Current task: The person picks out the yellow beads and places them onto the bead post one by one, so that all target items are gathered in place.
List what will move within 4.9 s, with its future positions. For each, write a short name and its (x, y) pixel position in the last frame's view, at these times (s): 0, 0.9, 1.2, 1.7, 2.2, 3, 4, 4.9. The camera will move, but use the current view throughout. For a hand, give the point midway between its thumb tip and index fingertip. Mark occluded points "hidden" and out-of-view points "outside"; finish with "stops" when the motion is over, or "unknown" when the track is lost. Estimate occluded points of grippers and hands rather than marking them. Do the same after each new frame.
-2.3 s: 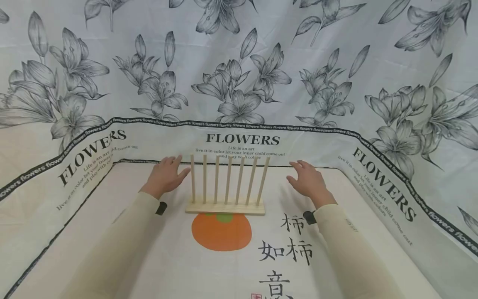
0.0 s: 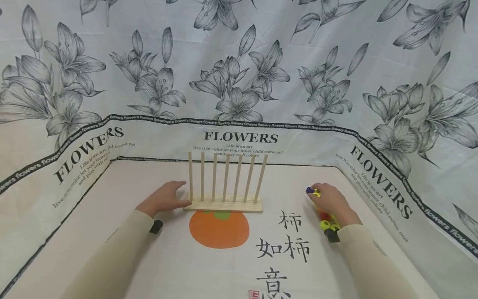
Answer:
yellow bead: hidden hidden hidden hidden hidden (311, 193) (297, 181) (286, 166)
left hand: (196, 192) (197, 199) stops
right hand: (316, 191) (322, 198) (324, 201) (325, 205) (325, 204) (317, 194) (302, 180) (291, 165)

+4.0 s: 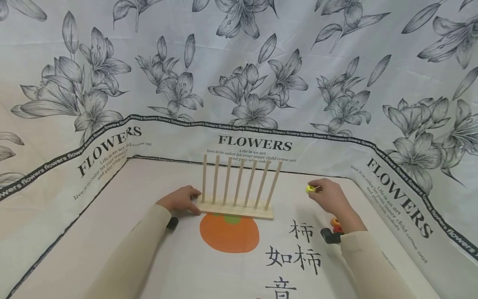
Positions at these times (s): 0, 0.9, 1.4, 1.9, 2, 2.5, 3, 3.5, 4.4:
yellow bead: (311, 189) (301, 174) (297, 163) (289, 154) (287, 153) (273, 149) (259, 144) (240, 144) (216, 148)
right hand: (316, 189) (306, 173) (302, 162) (295, 154) (293, 153) (279, 148) (265, 144) (245, 143) (221, 148)

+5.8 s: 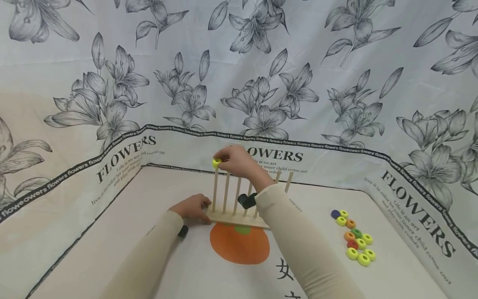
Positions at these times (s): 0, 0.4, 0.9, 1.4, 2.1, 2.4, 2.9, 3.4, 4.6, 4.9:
yellow bead: (217, 163) (214, 209) stops
right hand: (224, 162) (225, 163) (231, 160) (251, 154) (280, 151) (292, 154) (306, 161) (317, 173) (336, 196) (339, 201)

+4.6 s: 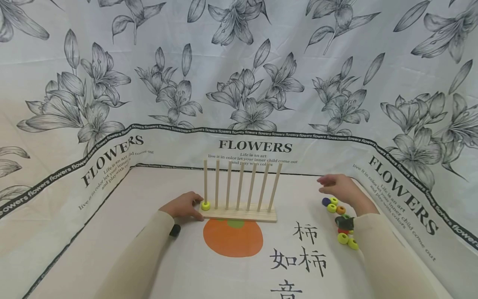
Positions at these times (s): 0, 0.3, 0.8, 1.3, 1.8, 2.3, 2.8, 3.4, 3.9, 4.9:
yellow bead: (332, 208) (332, 208) (332, 208) (331, 207) (330, 207) (330, 207) (330, 207) (329, 211) (325, 210) (309, 193)
right hand: (324, 185) (327, 190) (330, 198) (331, 202) (331, 205) (333, 206) (333, 208) (335, 212) (331, 210) (311, 193)

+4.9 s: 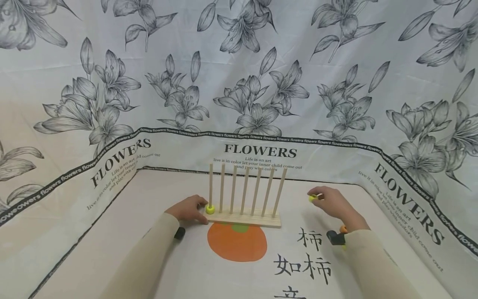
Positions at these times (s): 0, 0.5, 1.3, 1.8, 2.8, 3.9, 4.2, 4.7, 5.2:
yellow bead: (313, 198) (309, 191) (301, 170) (293, 162) (271, 155) (237, 154) (230, 154) (220, 157) (215, 158)
right hand: (316, 198) (312, 191) (305, 171) (297, 162) (274, 155) (241, 155) (234, 156) (226, 157) (220, 158)

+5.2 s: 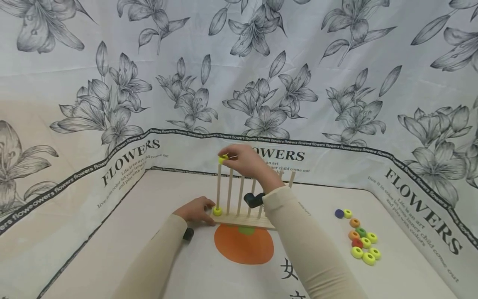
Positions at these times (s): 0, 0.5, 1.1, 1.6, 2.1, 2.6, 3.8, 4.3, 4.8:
yellow bead: (223, 159) (221, 163) (219, 166) (216, 208) stops
right hand: (228, 159) (226, 162) (226, 165) (229, 163) (244, 158) (264, 155) (308, 163) (320, 173) (328, 187)

